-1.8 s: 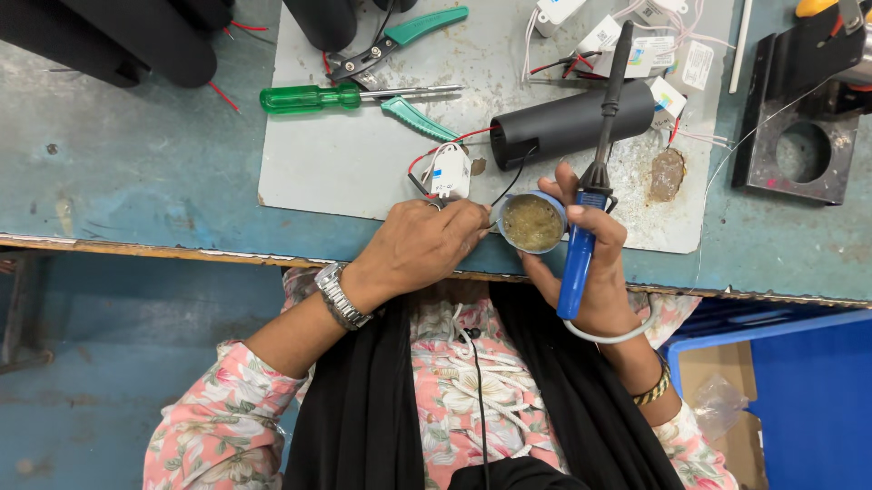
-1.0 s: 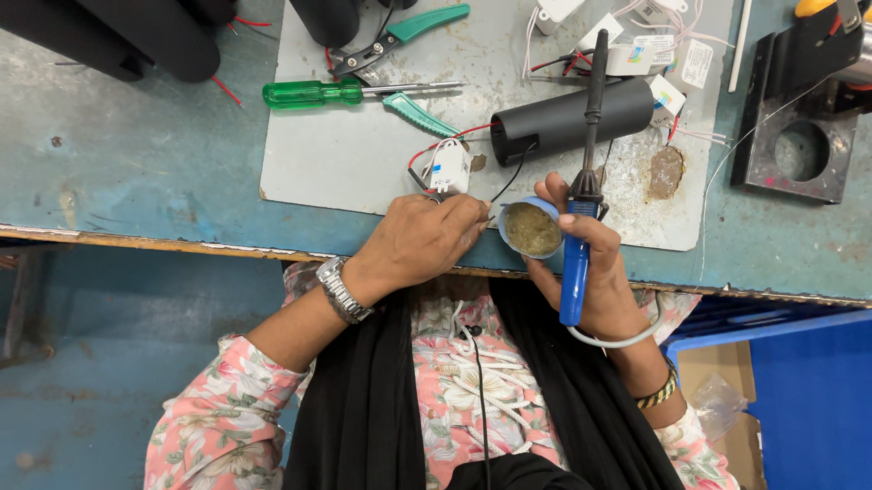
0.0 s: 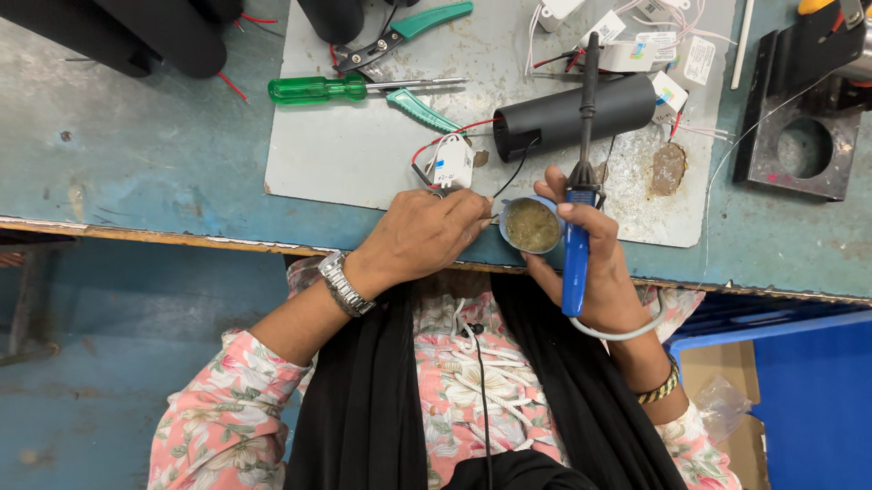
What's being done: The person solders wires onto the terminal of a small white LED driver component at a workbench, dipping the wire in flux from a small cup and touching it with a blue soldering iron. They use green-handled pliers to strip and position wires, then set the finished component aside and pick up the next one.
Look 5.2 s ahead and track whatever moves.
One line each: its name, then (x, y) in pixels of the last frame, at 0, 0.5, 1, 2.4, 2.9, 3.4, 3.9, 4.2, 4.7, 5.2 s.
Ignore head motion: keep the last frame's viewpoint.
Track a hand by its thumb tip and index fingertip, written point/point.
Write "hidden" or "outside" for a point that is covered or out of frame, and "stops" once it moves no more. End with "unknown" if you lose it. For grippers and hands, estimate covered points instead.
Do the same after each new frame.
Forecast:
blue soldering iron: (582, 195) (612, 182) (754, 183) (626, 276) (611, 275) stops
small blue flux cup: (531, 225) (540, 216) (669, 189) (684, 197) stops
left hand: (485, 225)/(482, 209) (483, 224)/(477, 209) (462, 216)/(470, 199) (458, 221)/(463, 208) (461, 223)/(464, 212) (463, 222)/(467, 213) (467, 222)/(472, 209) (466, 221)/(474, 208) (469, 223)/(474, 209) (469, 224)/(466, 217)
right hand: (524, 257)/(561, 215) (530, 247)/(591, 201) (638, 207)/(729, 188) (602, 263)/(603, 252) (586, 256)/(587, 244) stops

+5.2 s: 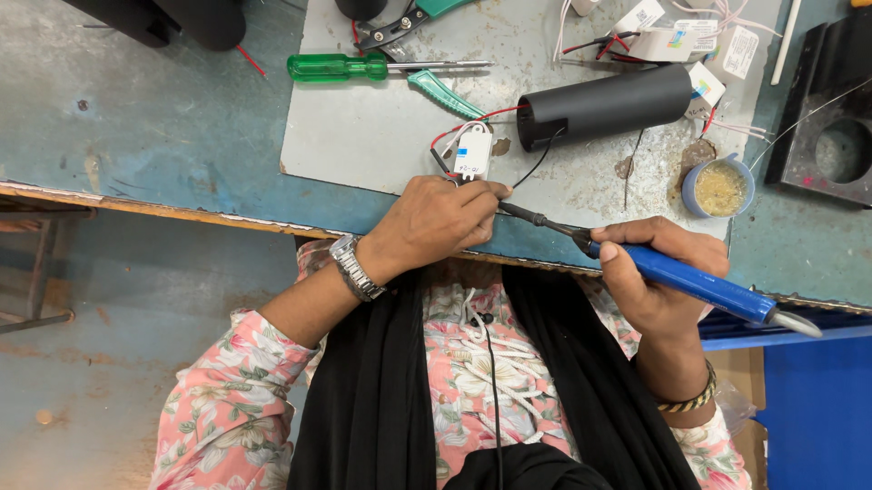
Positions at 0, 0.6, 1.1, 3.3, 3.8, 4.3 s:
black cylindrical lamp housing: (117, 18) (117, 18) (117, 18) (117, 18) (117, 18) (100, 61)

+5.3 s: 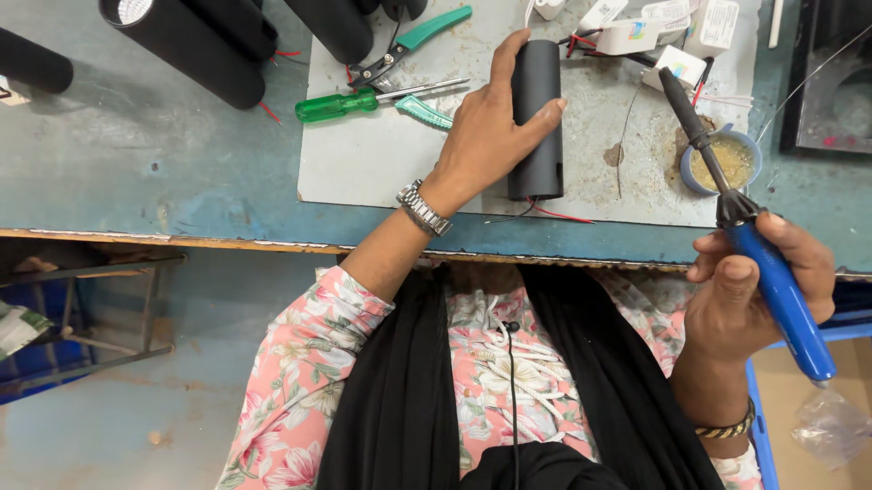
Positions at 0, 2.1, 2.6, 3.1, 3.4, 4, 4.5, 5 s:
blue soldering iron: (747, 231) hidden hidden hidden hidden hidden outside outside
white LED driver: (549, 5) hidden hidden hidden (405, 124) (412, 206) (438, 261) (447, 272)
right hand: (739, 271)/(763, 229) outside (854, 236)/outside (730, 206)/(747, 182) (545, 222)/(569, 161) (465, 204)/(462, 197) (495, 219)/(497, 209) (484, 214)/(486, 195)

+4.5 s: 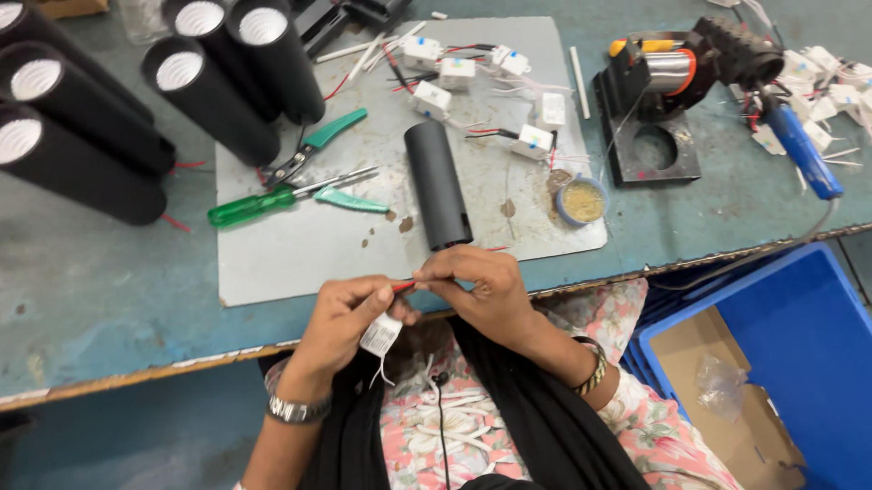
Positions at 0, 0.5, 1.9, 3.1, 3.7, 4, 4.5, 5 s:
green-handled wire stripper pliers: (311, 169) (311, 169) (311, 169) (311, 169) (396, 87) (506, 63) (451, 312) (449, 315)
left hand: (395, 293)/(409, 300) (393, 303)/(394, 290) (403, 285)/(408, 280) (323, 293)/(327, 291) (348, 292)/(356, 290) (365, 296)/(373, 288) (386, 294)/(394, 287) (388, 301)/(399, 285)
right hand: (424, 281)/(424, 273) (413, 279)/(410, 262) (435, 269)/(433, 242) (395, 197)/(332, 122) (458, 114)/(410, 37) (522, 144)/(520, 42) (485, 375)/(435, 294) (492, 379)/(432, 294)

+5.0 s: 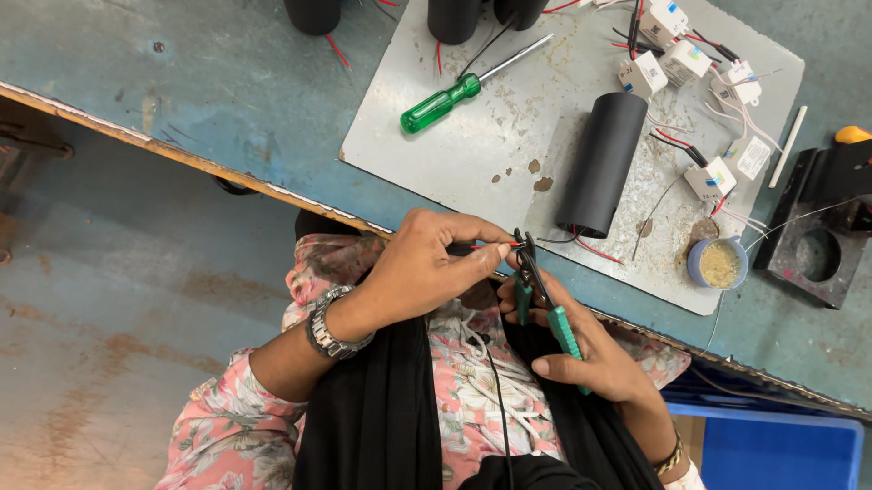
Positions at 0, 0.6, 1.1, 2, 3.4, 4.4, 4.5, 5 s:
small blue flux cup: (717, 264) (717, 264) (717, 264) (717, 264) (717, 264) (718, 273) (722, 282) (545, 271)
white LED driver: hidden hidden hidden hidden (335, 215) (434, 213) (441, 213) (452, 216)
green-handled wire stripper pliers: (540, 294) (541, 298) (536, 297) (526, 290) (459, 92) (486, 71) stops
left hand: (498, 250)/(510, 241) (496, 260)/(506, 256) (485, 259)/(496, 257) (477, 251)/(486, 253) (328, 179)/(327, 169) (480, 246)/(480, 241) (483, 253)/(484, 244) (494, 277)/(494, 264)
right hand: (540, 372)/(516, 263) (549, 374)/(512, 272) (549, 371)/(509, 273) (539, 362)/(495, 275) (451, 158)/(448, 50) (673, 282)/(783, 271) (665, 290)/(791, 281) (525, 297)/(616, 251)

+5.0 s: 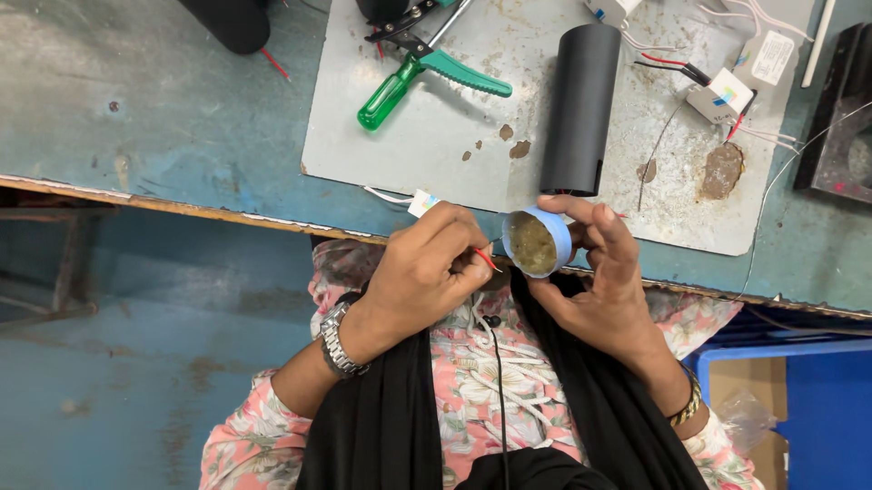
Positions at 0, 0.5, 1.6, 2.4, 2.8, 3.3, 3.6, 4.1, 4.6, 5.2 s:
small blue flux cup: (535, 242) (530, 248) (704, 216) (769, 213) stops
white LED driver: (425, 204) (432, 205) (432, 197) (435, 168) (461, 164) stops
left hand: (484, 258)/(479, 245) (496, 259)/(489, 244) (487, 229)/(490, 213) (480, 232)/(478, 218) (491, 238)/(482, 228) (497, 235)/(509, 213) (498, 230)/(503, 214) (498, 229)/(490, 219) (496, 228)/(493, 218) (491, 236)/(485, 223)
right hand: (527, 270)/(601, 209) (523, 274)/(598, 212) (662, 245)/(816, 208) (545, 217)/(545, 200) (555, 205)/(556, 192) (558, 200)/(557, 187) (559, 207)/(561, 188) (624, 232)/(646, 210) (690, 233)/(738, 215) outside

